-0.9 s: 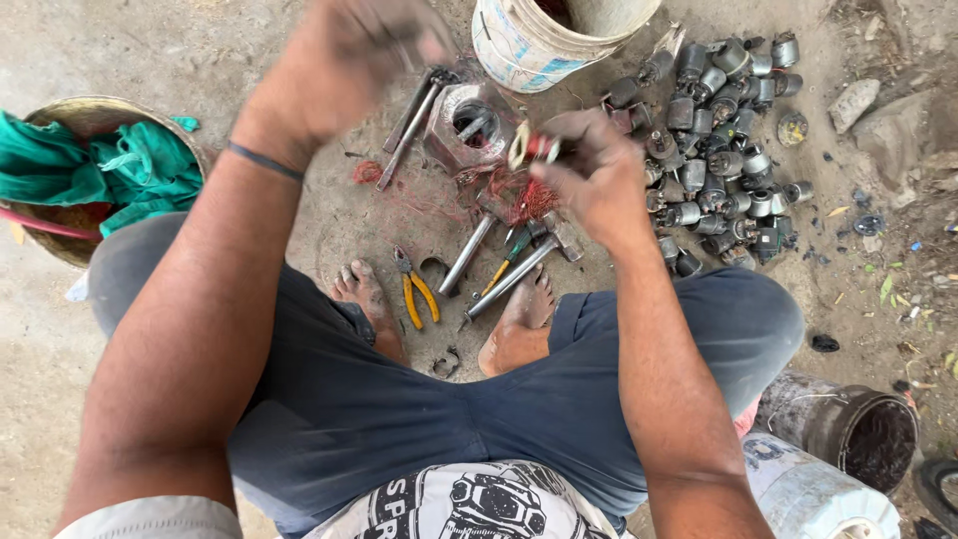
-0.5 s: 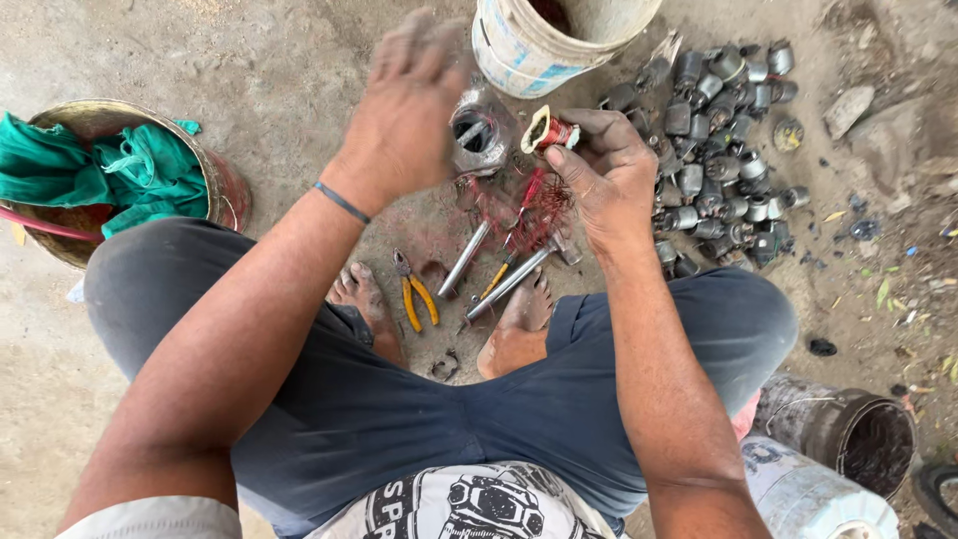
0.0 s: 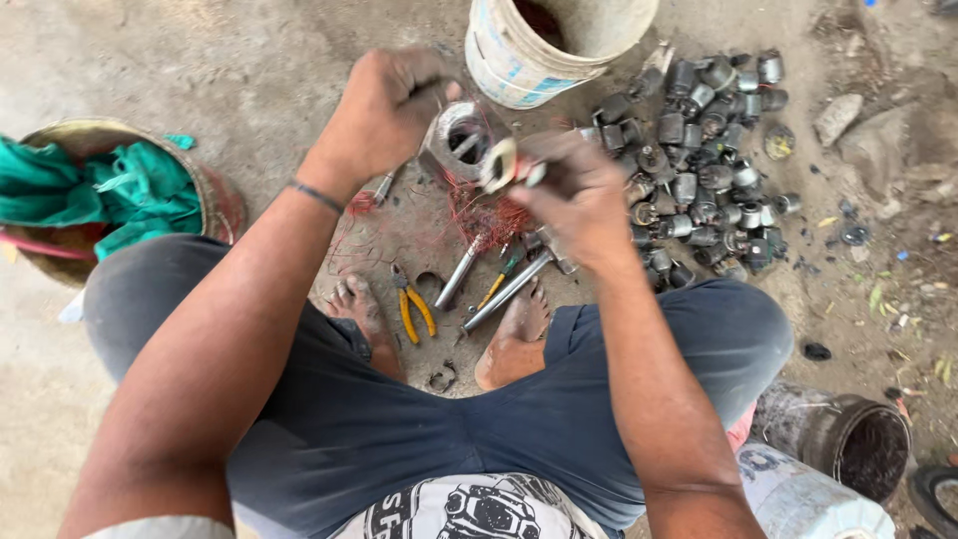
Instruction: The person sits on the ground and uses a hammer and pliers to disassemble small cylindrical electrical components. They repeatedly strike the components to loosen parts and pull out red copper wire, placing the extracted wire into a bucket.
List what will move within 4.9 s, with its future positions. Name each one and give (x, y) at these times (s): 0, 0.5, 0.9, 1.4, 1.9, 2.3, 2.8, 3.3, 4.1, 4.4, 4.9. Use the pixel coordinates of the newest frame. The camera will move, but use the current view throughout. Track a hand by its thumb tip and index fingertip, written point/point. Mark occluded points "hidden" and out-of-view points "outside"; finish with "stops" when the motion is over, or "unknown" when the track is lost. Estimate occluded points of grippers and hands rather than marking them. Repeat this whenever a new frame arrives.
small white bobbin wound with red copper wire: (513, 166) (507, 164) (531, 156) (515, 160) (543, 145) (524, 148) (538, 137) (510, 159) (563, 125) (539, 148) (504, 167)
loose tangle of red copper wire: (486, 213) (473, 214) (511, 227) (495, 237) (506, 218) (503, 233) (498, 211) (490, 230) (525, 212) (516, 226) (473, 227)
left hand: (461, 98)/(464, 90) (371, 35)/(385, 33) (486, 179)/(514, 131) (443, 69)/(458, 75) (414, 146)/(432, 122) (487, 174)/(490, 166) (434, 125)/(464, 131) (472, 161)/(528, 115) (401, 137)/(426, 132) (493, 187)/(514, 137) (445, 96)/(453, 93)
right hand: (514, 192)/(526, 152) (505, 190)/(520, 153) (530, 177)/(546, 142) (515, 186)/(528, 151) (541, 162)/(559, 136) (519, 166)/(535, 139) (536, 152)/(552, 126) (509, 180)/(525, 150) (565, 141)/(583, 115) (537, 170)/(557, 142) (509, 189)/(528, 154)

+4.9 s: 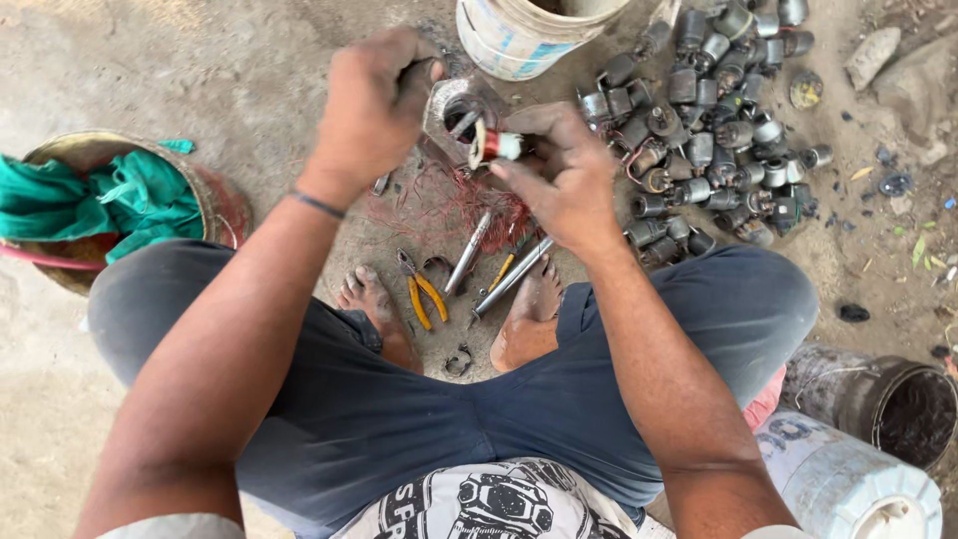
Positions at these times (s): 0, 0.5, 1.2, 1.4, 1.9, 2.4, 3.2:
small white bobbin wound with red copper wire: (494, 144) (478, 172) (506, 145) (525, 120) (548, 101) (546, 98) (533, 114)
loose tangle of red copper wire: (467, 210) (462, 223) (504, 214) (498, 188) (506, 209) (477, 229) (425, 212)
left hand: (426, 73)/(433, 69) (369, 40)/(393, 40) (479, 150)/(507, 122) (445, 89)/(464, 83) (532, 168)/(525, 114) (526, 157)/(511, 144) (455, 100)/(482, 79)
right hand: (501, 166)/(518, 127) (487, 191)/(491, 157) (514, 157)/(519, 123) (536, 133)/(548, 103) (551, 126)/(577, 101) (545, 120)/(575, 92) (531, 131)/(559, 101)

